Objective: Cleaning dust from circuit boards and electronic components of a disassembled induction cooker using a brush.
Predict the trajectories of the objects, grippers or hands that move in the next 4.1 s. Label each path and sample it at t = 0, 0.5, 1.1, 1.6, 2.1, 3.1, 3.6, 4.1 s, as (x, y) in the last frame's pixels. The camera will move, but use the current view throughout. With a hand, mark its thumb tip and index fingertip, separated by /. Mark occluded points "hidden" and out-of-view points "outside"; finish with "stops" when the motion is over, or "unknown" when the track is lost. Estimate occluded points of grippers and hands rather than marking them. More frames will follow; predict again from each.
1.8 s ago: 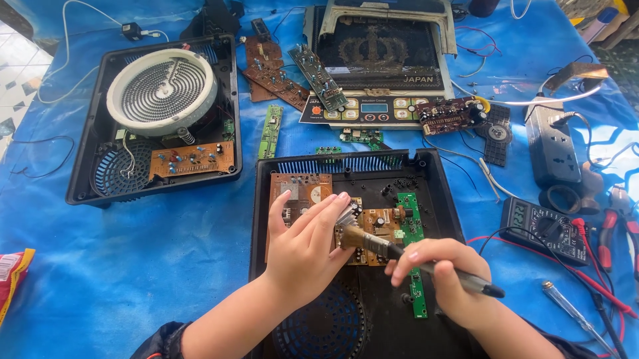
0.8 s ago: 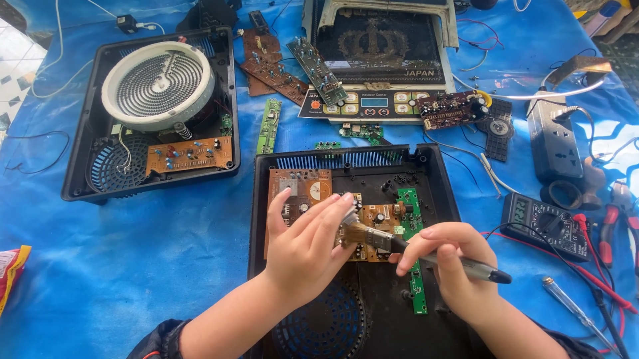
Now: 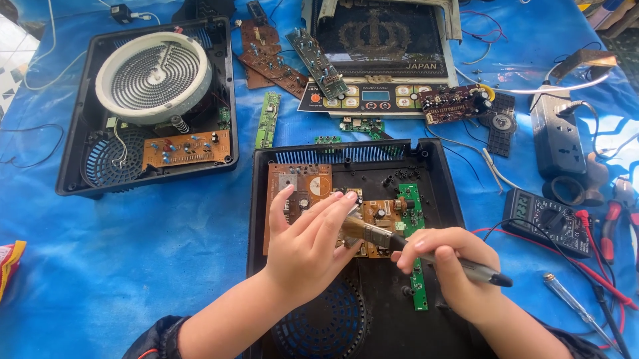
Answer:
paintbrush with grey and black handle: (426, 253) (436, 262) (432, 259) (437, 249) (436, 256) (446, 249) (451, 247) (444, 254)
small finned aluminium heat sink: (349, 221) (353, 221) (353, 223) (356, 230) (357, 231) (359, 236) stops
left hand: (357, 231)/(352, 202) (357, 236)/(353, 200) (359, 235)/(354, 199) (362, 234)/(358, 204) (358, 241)/(360, 207) (366, 237)/(361, 210) stops
right hand: (439, 253)/(419, 251) (456, 257)/(436, 258) (462, 258)/(435, 254) (464, 247)/(439, 245) (454, 253)/(436, 250) (468, 243)/(449, 241) (469, 242)/(450, 239) (481, 248)/(446, 250)

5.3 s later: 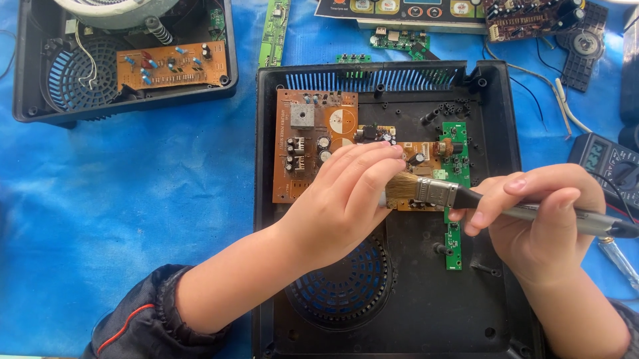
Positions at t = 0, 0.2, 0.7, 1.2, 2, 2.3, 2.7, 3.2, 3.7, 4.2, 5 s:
paintbrush with grey and black handle: (509, 206) (513, 204) (520, 203) (524, 205) (521, 209) (512, 227) (509, 210) (518, 203) (526, 189) stops
small finned aluminium heat sink: (384, 189) (390, 195) (401, 206) (401, 204) (400, 199) (398, 192) (390, 187) (394, 186) (400, 189) stops
left hand: (387, 200)/(401, 165) (393, 200)/(408, 166) (418, 210)/(422, 183) (414, 206)/(422, 180) (410, 203)/(420, 178) (397, 191)/(415, 163) (402, 197)/(406, 153) (400, 193)/(412, 157) (409, 202)/(413, 158) (409, 199)/(416, 155) (409, 205)/(418, 160)
right hand: (572, 200)/(518, 193) (583, 192)/(534, 185) (591, 191)/(546, 186) (580, 195)/(535, 190) (572, 201)/(520, 205) (579, 207)/(529, 216) (571, 203)/(520, 201) (582, 199)/(520, 204) (593, 173)/(538, 176) (604, 168)/(555, 181) (598, 168)/(541, 180)

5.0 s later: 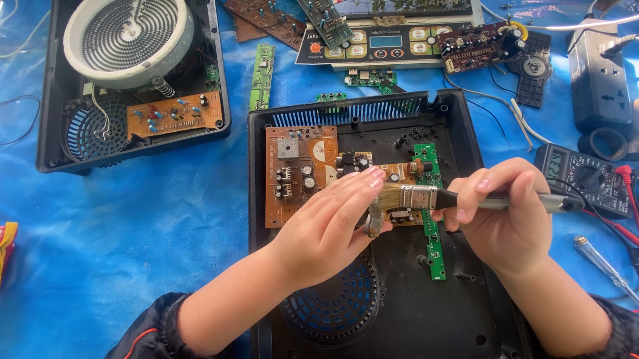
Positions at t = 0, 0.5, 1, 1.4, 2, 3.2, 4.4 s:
paintbrush with grey and black handle: (481, 200) (476, 193) (479, 200) (476, 203) (474, 205) (478, 210) (475, 217)
right hand: (531, 178)/(489, 192) (524, 175)/(481, 190) (533, 182)/(486, 197) (527, 186)/(485, 200) (528, 186)/(483, 200) (537, 190)/(491, 210) (531, 193)/(491, 214)

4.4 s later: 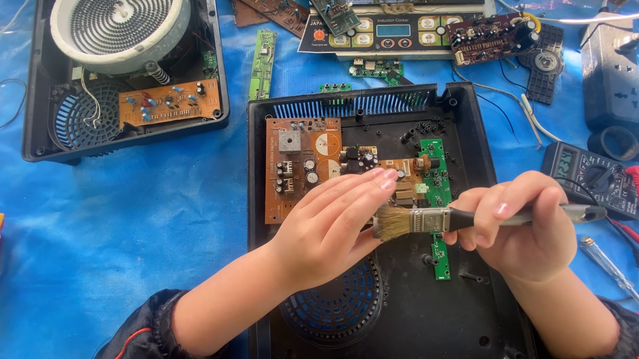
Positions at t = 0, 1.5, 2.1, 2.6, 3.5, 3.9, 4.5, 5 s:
paintbrush with grey and black handle: (489, 217) (494, 217) (496, 212) (497, 212) (493, 210) (489, 207) (487, 216) (462, 233)
small finned aluminium heat sink: (379, 216) (379, 220) (380, 221) (381, 222) (380, 222) (372, 216) (352, 203) (347, 201)
left hand: (386, 225)/(391, 186) (392, 230)/(391, 188) (398, 231)/(393, 191) (399, 231)/(394, 193) (394, 235)/(382, 196) (398, 229)/(389, 191) (364, 263)/(365, 168) (339, 251)/(363, 171)
right hand: (551, 194)/(507, 215) (573, 196)/(513, 215) (566, 194)/(505, 207) (563, 194)/(502, 207) (556, 193)/(512, 211) (548, 175)/(511, 200) (556, 228)/(508, 236) (525, 240)/(478, 258)

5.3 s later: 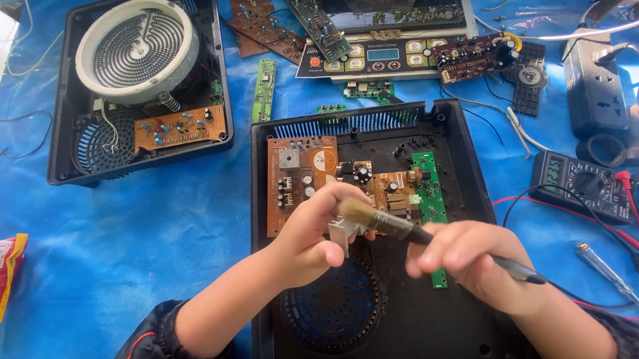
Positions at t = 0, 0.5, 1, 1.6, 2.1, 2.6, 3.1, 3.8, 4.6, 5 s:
paintbrush with grey and black handle: (440, 243) (483, 226) (482, 252) (481, 261) (487, 250) (482, 256) (485, 242) (469, 246) (449, 264) (445, 268)
small finned aluminium heat sink: (344, 227) (353, 223) (353, 219) (371, 242) (368, 223) (370, 219) (366, 215) (365, 208) stops
left hand: (331, 263)/(368, 205) (335, 257)/(369, 198) (352, 261)/(364, 194) (385, 270)/(379, 220) (379, 236)/(376, 198) (376, 236)/(381, 198) (388, 230)/(366, 190) (373, 222)/(368, 182) (376, 225)/(368, 186) (370, 225)/(369, 189)
right hand: (479, 265)/(452, 267) (548, 226)/(512, 231) (520, 245)/(475, 242) (538, 246)/(492, 251) (539, 251)/(502, 243) (533, 261)/(486, 256) (534, 241)/(483, 233) (518, 250)/(468, 253) (452, 284)/(426, 273) (429, 291)/(420, 276)

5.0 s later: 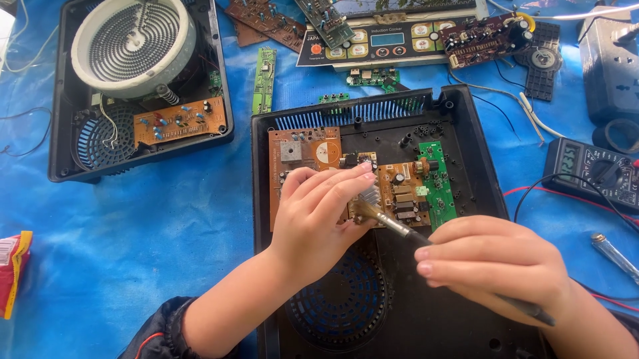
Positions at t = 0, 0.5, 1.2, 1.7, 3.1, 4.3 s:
paintbrush with grey and black handle: (451, 261) (452, 283) (467, 264) (474, 249) (439, 247) (517, 247)
small finned aluminium heat sink: (366, 200) (370, 203) (372, 208) (369, 203) (399, 245) (379, 208)
left hand: (373, 217)/(370, 180) (377, 213)/(372, 181) (388, 216)/(379, 177) (390, 220)/(365, 169) (408, 260)/(407, 229) (383, 228)/(375, 192)
right hand: (434, 285)/(425, 269) (426, 332)/(418, 317) (449, 282)/(438, 267) (455, 268)/(451, 258) (418, 277)/(410, 255) (627, 277)/(553, 232)

